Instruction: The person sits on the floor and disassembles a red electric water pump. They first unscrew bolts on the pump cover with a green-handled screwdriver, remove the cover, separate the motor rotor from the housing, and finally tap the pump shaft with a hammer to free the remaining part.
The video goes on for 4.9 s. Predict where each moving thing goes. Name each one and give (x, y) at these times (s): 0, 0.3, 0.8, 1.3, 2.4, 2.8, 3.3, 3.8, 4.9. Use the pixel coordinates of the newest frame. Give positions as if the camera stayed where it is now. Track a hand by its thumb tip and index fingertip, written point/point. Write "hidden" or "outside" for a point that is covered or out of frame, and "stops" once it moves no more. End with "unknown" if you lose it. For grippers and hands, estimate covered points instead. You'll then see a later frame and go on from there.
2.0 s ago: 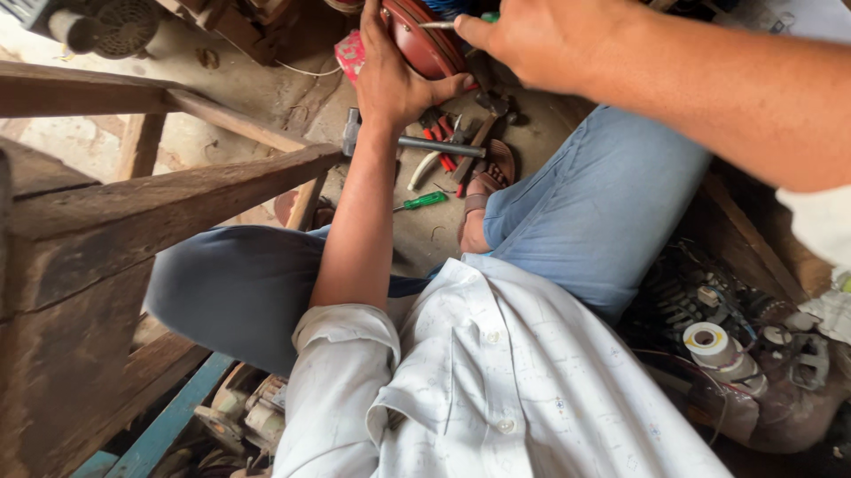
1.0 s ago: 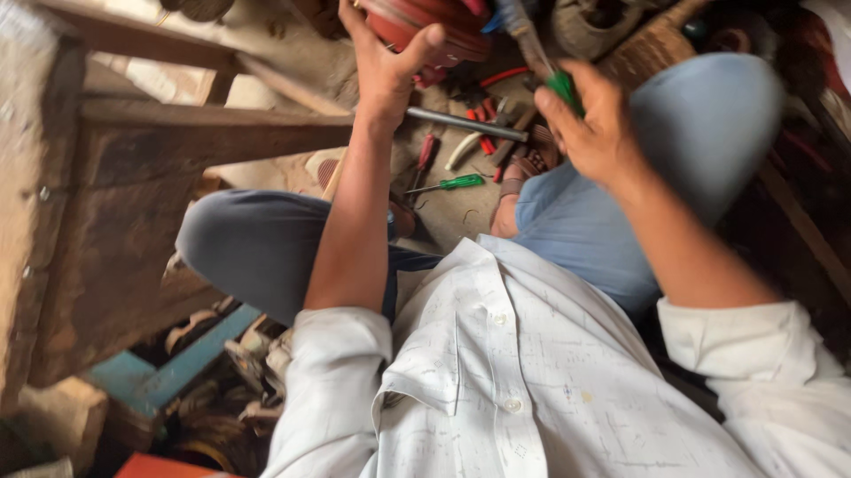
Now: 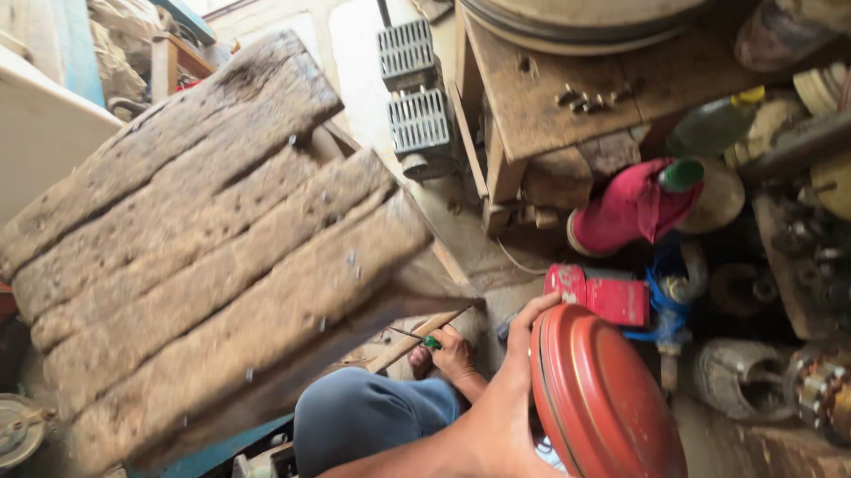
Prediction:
red motor housing with shaft and copper windings: (556, 405) (545, 382) outside outside (490, 357) (486, 366) (486, 365) (485, 354) (488, 345)
round red motor cover: (616, 396) (605, 372) (608, 474) outside (510, 356) (508, 363) (508, 362) (496, 348) (497, 339)
large green-handled screwdriver: (425, 341) (420, 300) (432, 292) (612, 449) (544, 407) (542, 406) (538, 401) (485, 352) (487, 339)
wooden stool: (233, 259) (242, 223) (262, 187) (328, 345) stops
left hand: outside/(548, 299) (591, 404)/(535, 287) outside/(500, 359) outside/(516, 417) (508, 405)/(485, 330) (503, 401)/(475, 336) (502, 399)/(475, 334) (508, 373)/(496, 325) (515, 364)/(488, 314)
right hand: (420, 331)/(421, 326) (423, 298)/(419, 292) (429, 295)/(435, 281) (603, 472)/(610, 447) (557, 430)/(555, 404) (563, 430)/(549, 407) (556, 429)/(539, 406) (497, 372)/(497, 366) (520, 327)/(513, 337)

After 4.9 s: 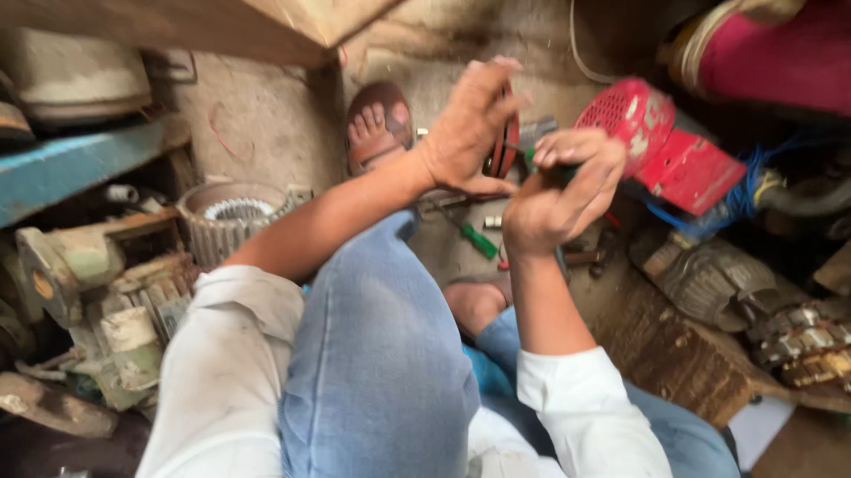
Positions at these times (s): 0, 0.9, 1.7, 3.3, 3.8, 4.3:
red motor housing with shaft and copper windings: (495, 146) (469, 101) (444, 111) (443, 128) stops
round red motor cover: (512, 143) (498, 100) (484, 125) (485, 145) (491, 147) (487, 139)
small green-handled screwdriver: (471, 235) (471, 235) (477, 252) (470, 249) (481, 208) (470, 253)
left hand: (514, 182)/(523, 103) (496, 152)/(481, 38) (469, 155)/(468, 96) (469, 162)/(466, 128) (481, 159)/(474, 130) (477, 118)/(463, 106)
right hand: (612, 166)/(577, 169) (503, 193)/(514, 181) (477, 257)/(486, 238) (481, 247)/(475, 217) (482, 244)/(491, 209) (487, 248)/(473, 222)

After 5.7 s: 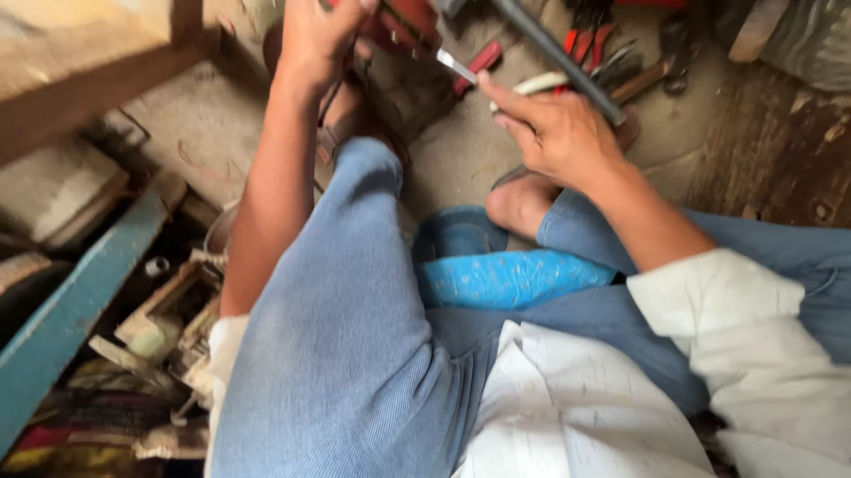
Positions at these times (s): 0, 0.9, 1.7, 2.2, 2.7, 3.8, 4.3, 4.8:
red motor housing with shaft and copper windings: (388, 24) (372, 24) (430, 52) (432, 55) (432, 55) (405, 50) (401, 55) (409, 42)
round red motor cover: (422, 13) (410, 7) hidden hidden hidden (397, 86) (398, 93) (395, 81)
large green-handled screwdriver: hidden hidden outside hidden hidden (302, 15) (280, 39) (245, 70)
small green-handled screwdriver: (472, 77) (462, 91) (531, 122) (536, 111) (564, 111) (482, 49) (465, 80) (476, 66)
left hand: outside outside (433, 9)/outside unknown
right hand: (503, 123)/(486, 70) (481, 128)/(466, 83) (526, 137)/(510, 109) (531, 126)/(530, 108) (554, 116)/(555, 134) (458, 45)/(460, 60) (414, 108)/(456, 67) (421, 98)/(462, 54)

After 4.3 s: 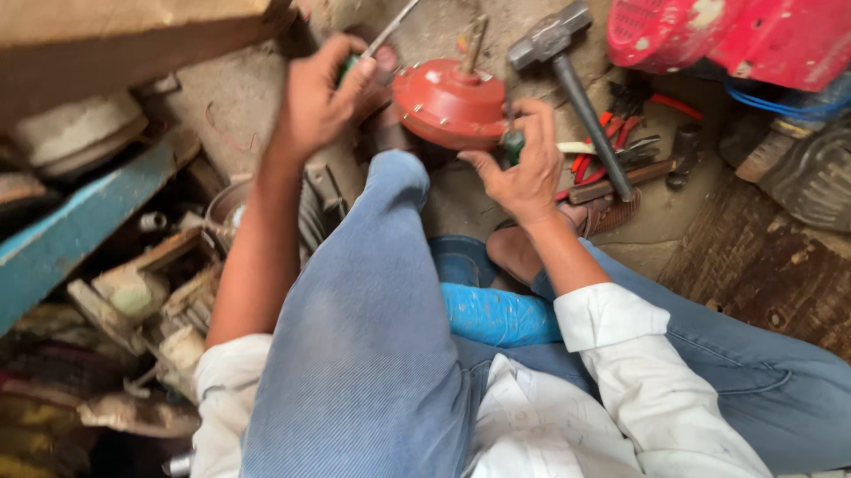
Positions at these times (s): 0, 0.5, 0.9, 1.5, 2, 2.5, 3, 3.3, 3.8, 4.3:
large green-handled screwdriver: (362, 57) (317, 74) (308, 76) (312, 76) (316, 82) (329, 92) (324, 92) (326, 99) (355, 71) (345, 98)
small green-handled screwdriver: (512, 139) (523, 130) (523, 130) (532, 124) (557, 128) (599, 172) (584, 168) (581, 178) (573, 150) (526, 160)
left hand: (383, 51)/(376, 53) (331, 70)/(321, 63) (323, 77)/(329, 62) (319, 72)/(332, 63) (333, 86)/(332, 79) (354, 86)/(346, 77) (348, 88)/(336, 85) (356, 89)/(332, 80) (354, 69)/(324, 81) (379, 75)/(351, 92)
right hand: (459, 151)/(508, 126) (467, 143)/(514, 116) (471, 148)/(516, 123) (500, 145)/(526, 125) (520, 147)/(557, 118) (595, 187)/(594, 159) (581, 182)/(580, 157) (583, 171)/(558, 152) (578, 172)/(551, 144) (526, 179)/(527, 148)

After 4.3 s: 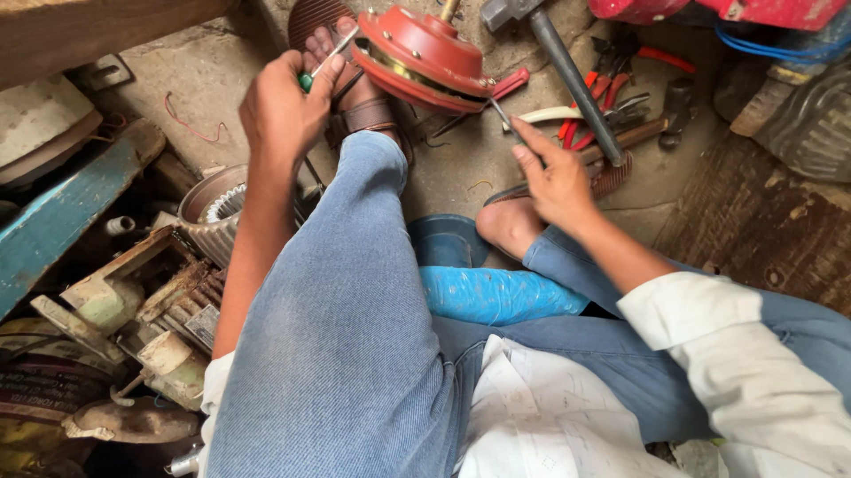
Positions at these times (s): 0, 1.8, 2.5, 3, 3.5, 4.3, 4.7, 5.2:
red motor housing with shaft and copper windings: (425, 50) (442, 13) (451, 5) (451, 5) (451, 5) outside (846, 468) (681, 327)
round red motor cover: (416, 92) (447, 44) (462, 148) (466, 158) (463, 164) stops
large green-handled screwdriver: (312, 74) hidden (266, 49) (267, 44) (273, 66) (293, 138) hidden hidden
small green-handled screwdriver: (513, 129) (530, 41) (491, 202) (494, 194) (514, 155) stops
right hand: (514, 149)/(514, 116) (470, 61)/(512, 27) (485, 201)/(483, 186) (473, 196)/(484, 183) (530, 103)/(547, 81) outside outside (769, 265)/(720, 220)

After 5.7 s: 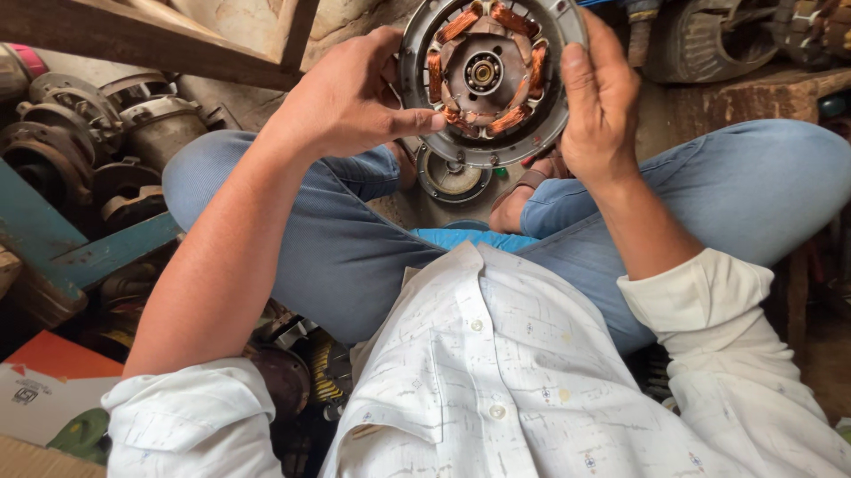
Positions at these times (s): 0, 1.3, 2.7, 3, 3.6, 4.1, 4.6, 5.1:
red motor housing with shaft and copper windings: (489, 74) (506, 90) (511, 72) (507, 76) (487, 97) (373, 38) (424, 76) (460, 62)
left hand: (443, 129)/(423, 59) (480, 125)/(441, 89) (444, 163)/(474, 37) (469, 143)/(480, 10) (503, 123)/(461, 46) (340, 76)/(368, 3) (396, 98)/(401, 38) (489, 98)/(414, 26)
right hand: (573, 51)/(563, 16) (556, 77)/(568, 30) (555, 74)/(565, 19) (548, 67)/(558, 13) (506, 85)/(512, 33) (513, 70)/(495, 35) (525, 106)/(531, 72) (491, 132)/(518, 37)

